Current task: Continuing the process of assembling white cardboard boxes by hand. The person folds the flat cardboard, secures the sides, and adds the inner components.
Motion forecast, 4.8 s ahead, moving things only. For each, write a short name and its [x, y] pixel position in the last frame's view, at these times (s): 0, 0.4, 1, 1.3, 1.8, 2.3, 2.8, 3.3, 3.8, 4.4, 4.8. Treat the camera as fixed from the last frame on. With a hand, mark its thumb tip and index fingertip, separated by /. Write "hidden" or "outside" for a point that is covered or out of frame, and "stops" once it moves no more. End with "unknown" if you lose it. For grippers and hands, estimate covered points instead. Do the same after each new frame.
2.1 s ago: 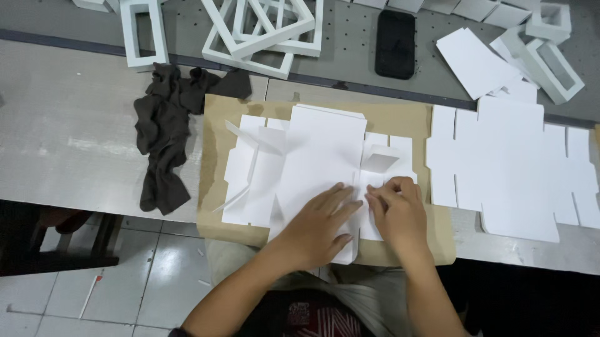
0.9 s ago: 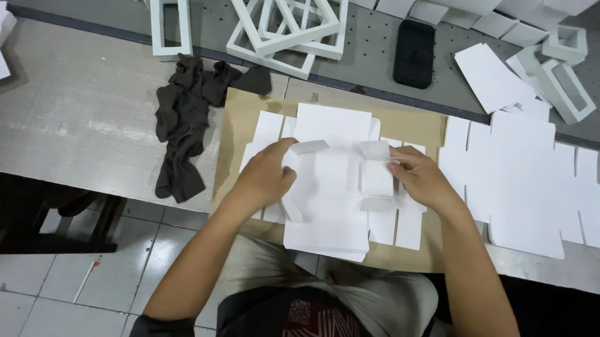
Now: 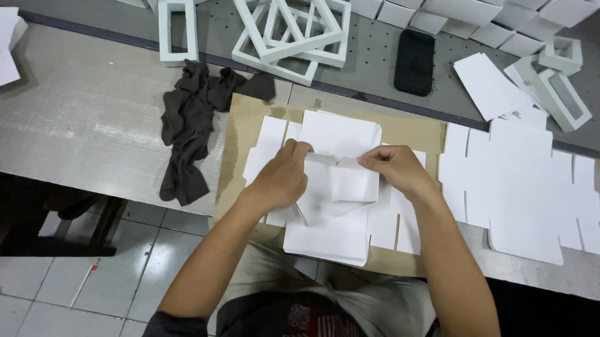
left hand: [296, 173]/[304, 153] [296, 174]/[308, 157] [314, 150]/[312, 154] [313, 146]/[308, 150] [313, 151]/[300, 136] [314, 149]/[308, 140] [311, 151]/[305, 137] [313, 149]/[308, 142] [312, 150]/[306, 148] [313, 146]/[306, 146] [315, 151]/[307, 147]
right hand: [363, 160]/[360, 161] [362, 164]/[366, 154] [361, 165]/[369, 151] [358, 162]/[373, 142] [359, 164]/[372, 134] [363, 165]/[367, 150] [360, 164]/[360, 153] [360, 159]/[364, 160] [359, 161]/[365, 161] [359, 163]/[364, 160] [347, 159]/[359, 149]

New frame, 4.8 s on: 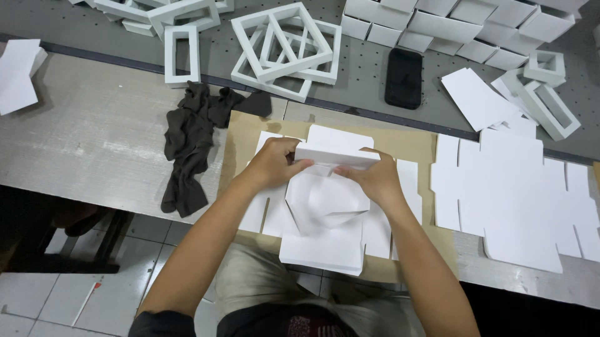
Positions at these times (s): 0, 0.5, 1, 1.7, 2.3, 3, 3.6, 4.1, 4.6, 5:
white cardboard folding box: [327, 198] [328, 198] [328, 198] [329, 203] [328, 204] [326, 213] [327, 214] [325, 215] [325, 216] [335, 217]
left hand: [308, 164]/[301, 160] [307, 162]/[304, 159] [303, 165]/[299, 163] [311, 164]/[313, 156] [306, 167]/[306, 165] [305, 176]/[309, 172] [301, 181]/[310, 169] [301, 167]/[303, 174] [303, 169]/[309, 172] [325, 182]/[334, 180]
right hand: [338, 170]/[350, 161] [337, 173]/[356, 161] [334, 172]/[359, 165] [350, 169]/[348, 162] [343, 176]/[351, 164] [352, 181]/[354, 181] [360, 191]/[355, 181] [368, 187]/[357, 179] [371, 187]/[358, 182] [375, 185]/[373, 165]

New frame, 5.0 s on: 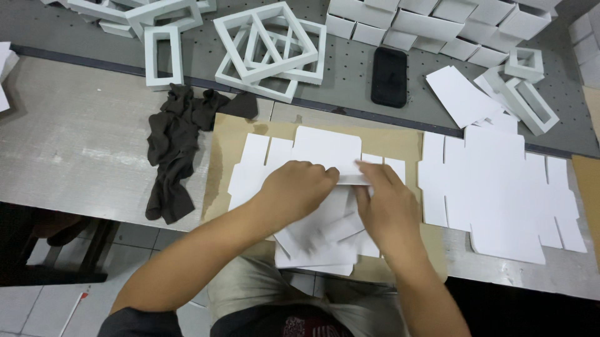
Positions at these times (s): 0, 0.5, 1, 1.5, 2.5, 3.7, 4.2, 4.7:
white cardboard folding box: [323, 219] [326, 221] [326, 234] [327, 234] [321, 217] [317, 228] [316, 227] [329, 233]
left hand: [312, 184]/[322, 181] [305, 190]/[307, 193] [302, 201]/[305, 202] [304, 199]/[308, 197] [307, 181]/[303, 163] [297, 190]/[312, 165] [290, 186]/[311, 169] [292, 211]/[321, 174]
right hand: [362, 185]/[360, 166] [354, 212]/[362, 173] [360, 205]/[355, 172] [361, 201]/[354, 175] [361, 192]/[341, 174] [362, 203]/[341, 180] [358, 203]/[333, 181] [356, 192]/[344, 166]

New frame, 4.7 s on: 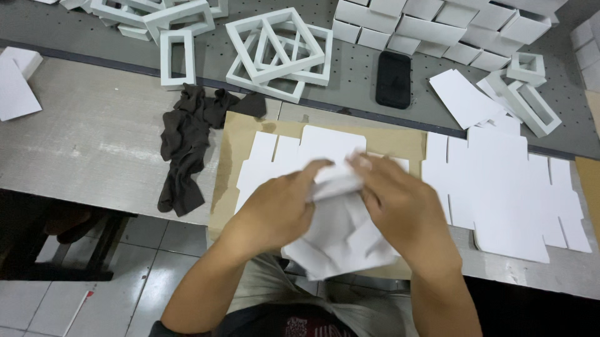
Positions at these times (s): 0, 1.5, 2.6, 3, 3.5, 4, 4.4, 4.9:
white cardboard folding box: [337, 225] [335, 200] [338, 208] [338, 215] [337, 218] [337, 219] [340, 221] [346, 209]
left hand: [302, 203]/[330, 168] [307, 186]/[307, 185] [307, 191]/[300, 177] [302, 199]/[316, 181] [292, 215]/[306, 205] [303, 203]/[307, 200] [310, 198]/[314, 205] [323, 193]/[323, 195]
right hand: [364, 185]/[353, 159] [361, 193]/[361, 192] [357, 200]/[362, 192] [360, 208]/[366, 205] [367, 223]/[366, 215] [370, 211]/[357, 199] [372, 209]/[360, 201] [369, 203]/[379, 169]

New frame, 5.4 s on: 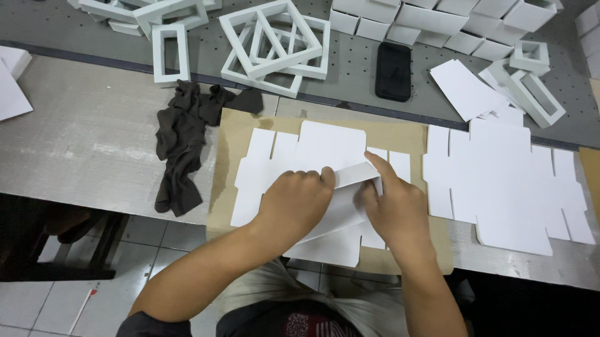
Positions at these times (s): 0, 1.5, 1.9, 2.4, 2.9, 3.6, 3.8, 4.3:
white cardboard folding box: [342, 204] [329, 199] [332, 202] [330, 201] [320, 205] [327, 208] [329, 202] [331, 202]
left hand: [316, 186]/[311, 194] [301, 178]/[301, 166] [303, 177]/[305, 171] [301, 176]/[303, 174] [289, 171]/[295, 170] [294, 187]/[302, 177] [296, 182]/[299, 183] [299, 179]/[299, 184]
right hand: [372, 190]/[368, 159] [365, 189]/[345, 172] [366, 189]/[348, 173] [360, 189]/[346, 173] [352, 190]/[334, 175] [340, 195]/[329, 189] [334, 191]/[325, 178] [351, 192]/[347, 187]

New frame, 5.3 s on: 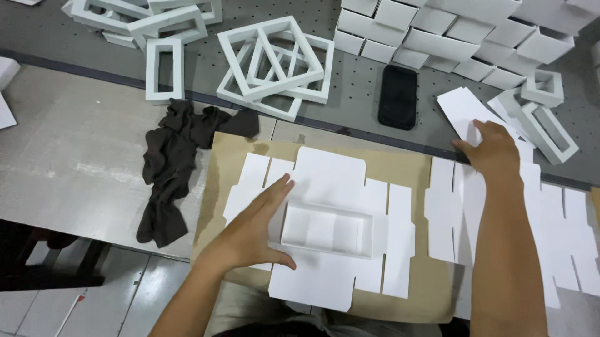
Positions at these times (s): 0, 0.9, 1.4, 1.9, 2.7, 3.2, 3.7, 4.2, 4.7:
white rectangular insert card: [467, 115] [469, 115] [425, 141] [319, 237] [308, 235] [309, 235] [322, 237] stops
left hand: [295, 269]/[292, 182] [295, 252]/[289, 185] [292, 250]/[293, 193] [292, 254]/[292, 193] [292, 252]/[293, 193] [293, 253]/[294, 194] [295, 250]/[296, 193] [298, 248]/[305, 214] [289, 249]/[291, 230]
right hand: [456, 141]/[477, 121] [462, 139]/[483, 122] [455, 178]/[451, 157] [351, 256]/[339, 235] [343, 252]/[336, 236] [340, 248]/[334, 237] [334, 255]/[340, 249] [321, 269]/[342, 239] [335, 266]/[360, 243]

